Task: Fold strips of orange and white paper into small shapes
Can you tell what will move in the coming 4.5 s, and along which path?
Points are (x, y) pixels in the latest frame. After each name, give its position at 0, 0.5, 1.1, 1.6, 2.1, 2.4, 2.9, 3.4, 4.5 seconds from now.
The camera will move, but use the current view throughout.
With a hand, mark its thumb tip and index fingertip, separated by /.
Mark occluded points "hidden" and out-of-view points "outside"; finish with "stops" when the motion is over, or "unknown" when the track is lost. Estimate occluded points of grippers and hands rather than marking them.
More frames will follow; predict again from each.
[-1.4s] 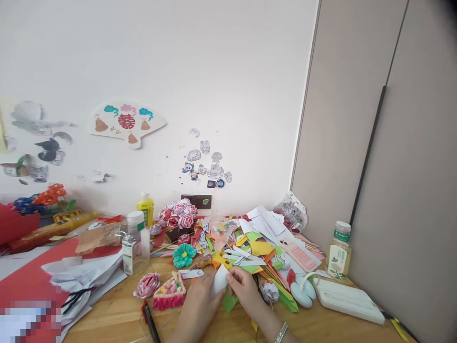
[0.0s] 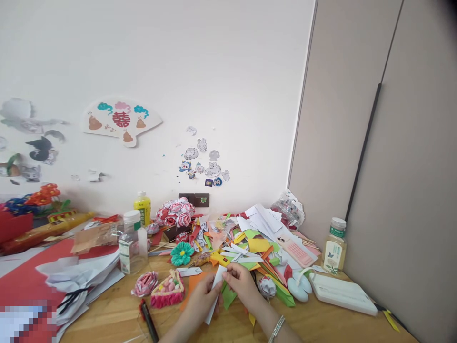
white paper strip: (215, 293) (215, 295) (215, 296) (215, 296) (215, 298) (218, 292) (223, 285) (226, 281) (213, 309)
left hand: (226, 279)/(223, 286) (225, 281)/(221, 289) (226, 281)/(220, 290) (227, 281)/(221, 290) (226, 280)/(221, 289) (226, 280)/(221, 289) (226, 288)/(223, 293) (228, 290)/(222, 297) (223, 277)/(216, 293)
right hand: (223, 273)/(225, 277) (223, 273)/(226, 279) (223, 273)/(226, 281) (224, 273)/(227, 281) (225, 274)/(227, 281) (228, 269)/(233, 277) (233, 265)/(237, 272) (235, 262)/(239, 270) (221, 279)/(226, 287)

